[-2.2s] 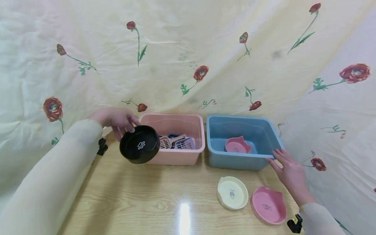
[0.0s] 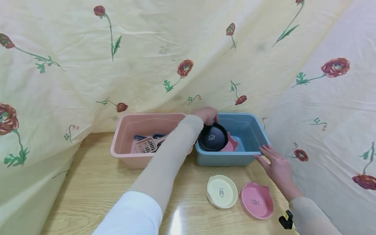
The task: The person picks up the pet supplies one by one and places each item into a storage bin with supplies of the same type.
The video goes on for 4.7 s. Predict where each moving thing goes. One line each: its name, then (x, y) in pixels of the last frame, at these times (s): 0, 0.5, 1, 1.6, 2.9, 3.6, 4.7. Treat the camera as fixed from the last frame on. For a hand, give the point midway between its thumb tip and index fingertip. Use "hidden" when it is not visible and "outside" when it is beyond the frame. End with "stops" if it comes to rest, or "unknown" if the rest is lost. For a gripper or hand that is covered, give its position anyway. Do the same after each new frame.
black pet bowl with paw print: (213, 138) (212, 139) (212, 140) (211, 141) (209, 145) stops
left hand: (220, 124) (221, 127) (220, 128) (218, 131) (206, 124) (168, 139) (152, 153)

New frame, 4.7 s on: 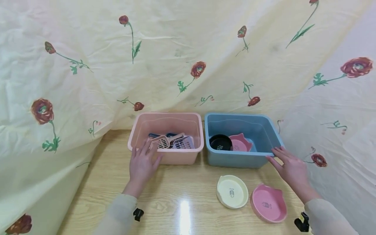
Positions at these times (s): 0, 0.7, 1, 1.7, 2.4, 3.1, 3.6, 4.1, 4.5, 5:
left hand: (166, 149) (158, 150) stops
right hand: (276, 154) (276, 155) (276, 155) (276, 155) (257, 178) (245, 178) (241, 180) (238, 182) (235, 183) (235, 183)

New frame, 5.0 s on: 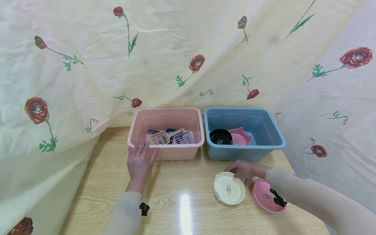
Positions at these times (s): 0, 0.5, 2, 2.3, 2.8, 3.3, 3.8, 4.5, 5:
cream cat-ear pet bowl: (229, 189) (228, 189) (243, 131) (244, 127) (247, 136) (248, 140) (252, 141) stops
right hand: (236, 176) (236, 177) (250, 118) (252, 115) (254, 126) (255, 129) (253, 126) (270, 160) (274, 177)

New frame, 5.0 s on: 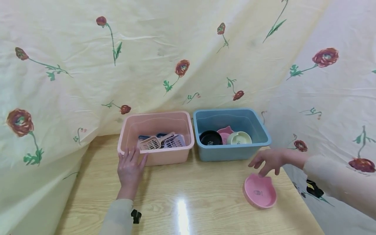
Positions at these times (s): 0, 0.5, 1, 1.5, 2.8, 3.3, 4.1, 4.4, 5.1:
pink cat-ear pet bowl: (260, 191) (260, 191) (260, 191) (260, 191) (255, 191) (251, 193) (244, 166) (235, 143) (219, 129)
right hand: (261, 172) (262, 174) (262, 176) (261, 177) (262, 177) (260, 179) (248, 151) (239, 130) (226, 118)

